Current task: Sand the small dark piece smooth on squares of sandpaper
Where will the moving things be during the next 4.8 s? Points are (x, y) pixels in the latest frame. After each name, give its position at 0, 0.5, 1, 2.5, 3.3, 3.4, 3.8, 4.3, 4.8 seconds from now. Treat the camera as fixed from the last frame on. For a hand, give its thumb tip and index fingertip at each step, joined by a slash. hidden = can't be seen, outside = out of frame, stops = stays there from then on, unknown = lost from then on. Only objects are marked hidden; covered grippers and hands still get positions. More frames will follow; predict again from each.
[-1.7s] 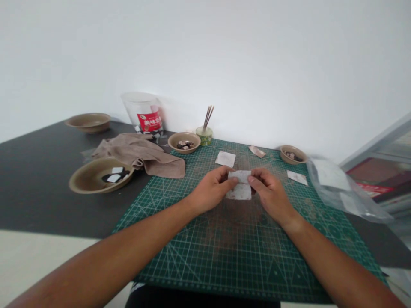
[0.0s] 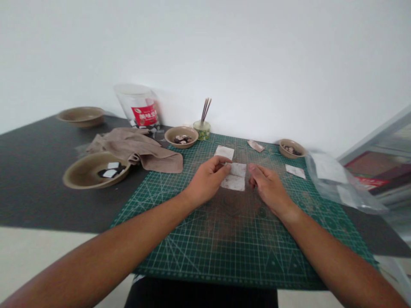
left hand: (234, 167)/(232, 166) (230, 165)/(230, 165) (231, 166)/(230, 165) (230, 177)/(235, 165) (232, 167)/(231, 155) (232, 166)/(232, 155) (240, 175)/(238, 163) (238, 174)/(237, 163) (236, 172)/(235, 171)
right hand: (249, 166)/(251, 183) (249, 177)/(262, 182) (245, 171)/(243, 174) (245, 174)/(241, 173) (243, 176)/(239, 175) (241, 178)/(238, 178) (237, 185)/(235, 187) (242, 174)/(239, 182) (240, 176)/(236, 181)

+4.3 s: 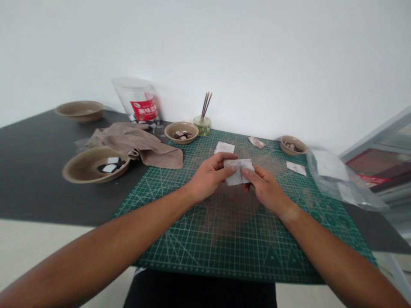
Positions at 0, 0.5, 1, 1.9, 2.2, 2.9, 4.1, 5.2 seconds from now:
left hand: (238, 170)/(238, 159) (236, 167)/(235, 167) (236, 168)/(234, 167) (234, 166)/(232, 165) (233, 165)/(231, 164) (233, 164)/(231, 164) (232, 161)/(233, 162) (234, 164)/(230, 166)
right hand: (242, 170)/(239, 178) (241, 172)/(236, 177) (245, 167)/(242, 174) (252, 160)/(249, 166) (253, 159)/(251, 170) (255, 158)/(247, 162) (246, 165)/(246, 175) (251, 162)/(249, 167)

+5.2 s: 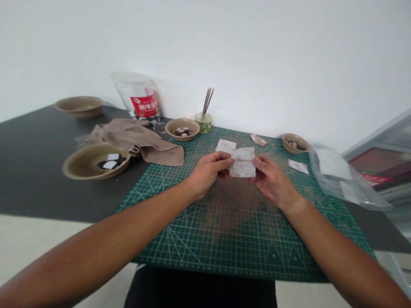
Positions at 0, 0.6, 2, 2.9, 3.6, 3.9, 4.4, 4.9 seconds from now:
creased grey sandpaper square: (243, 163) (241, 163) (236, 158) (239, 163) stops
left hand: (236, 162)/(231, 164) (236, 164)/(233, 165) (232, 162)/(229, 149) (235, 165)/(234, 162) (234, 165)/(231, 166) stops
right hand: (253, 160)/(252, 165) (250, 161)/(247, 166) (252, 160)/(247, 182) (245, 166)/(250, 174) (249, 163)/(251, 171) (252, 162)/(250, 167) (250, 164)/(250, 170) (249, 164)/(249, 169)

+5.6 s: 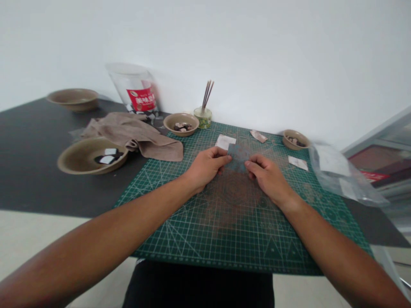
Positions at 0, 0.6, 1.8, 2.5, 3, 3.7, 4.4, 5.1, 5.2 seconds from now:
creased grey sandpaper square: (238, 157) (239, 159) (242, 157) (240, 147) (239, 152) (238, 153) (237, 156) stops
left hand: (233, 158)/(229, 160) (228, 159)/(233, 156) (235, 155)/(233, 154) (232, 151)/(230, 150) (231, 152)/(230, 152) (232, 150)/(230, 153) (231, 154)/(228, 156) (224, 162)/(229, 157) (226, 160)/(229, 157)
right hand: (246, 162)/(247, 170) (254, 160)/(246, 158) (249, 162)/(247, 154) (246, 146)/(244, 147) (248, 153)/(247, 155) (247, 154)/(245, 159) stops

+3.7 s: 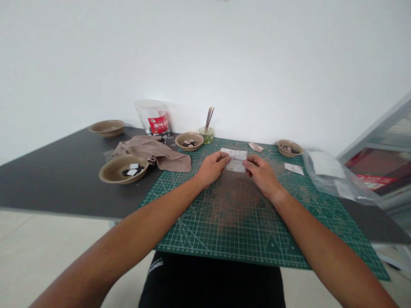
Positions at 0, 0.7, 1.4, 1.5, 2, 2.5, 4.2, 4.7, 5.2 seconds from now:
left hand: (231, 159)/(230, 162) (230, 162)/(229, 164) (225, 170)/(229, 165) (227, 168)/(230, 165) (229, 163)/(229, 164) (231, 161)/(228, 164) (198, 140)/(187, 138) unknown

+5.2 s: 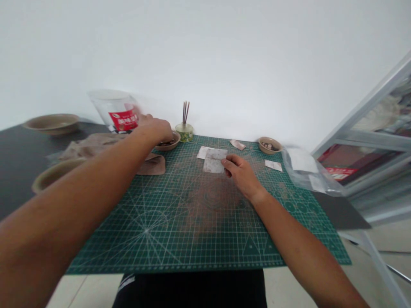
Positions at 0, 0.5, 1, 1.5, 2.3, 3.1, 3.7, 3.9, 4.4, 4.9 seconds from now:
creased grey sandpaper square: (215, 161) (220, 162) (215, 177) (212, 175) (214, 173) (227, 177) stops
small dark piece: hidden (201, 142) (214, 158) (206, 152) (213, 164) (216, 169) stops
right hand: (223, 160)/(224, 167) (227, 161)/(228, 159) (221, 171)/(219, 172) (219, 170)/(216, 169) (216, 171)/(212, 157) (214, 175)/(215, 168) stops

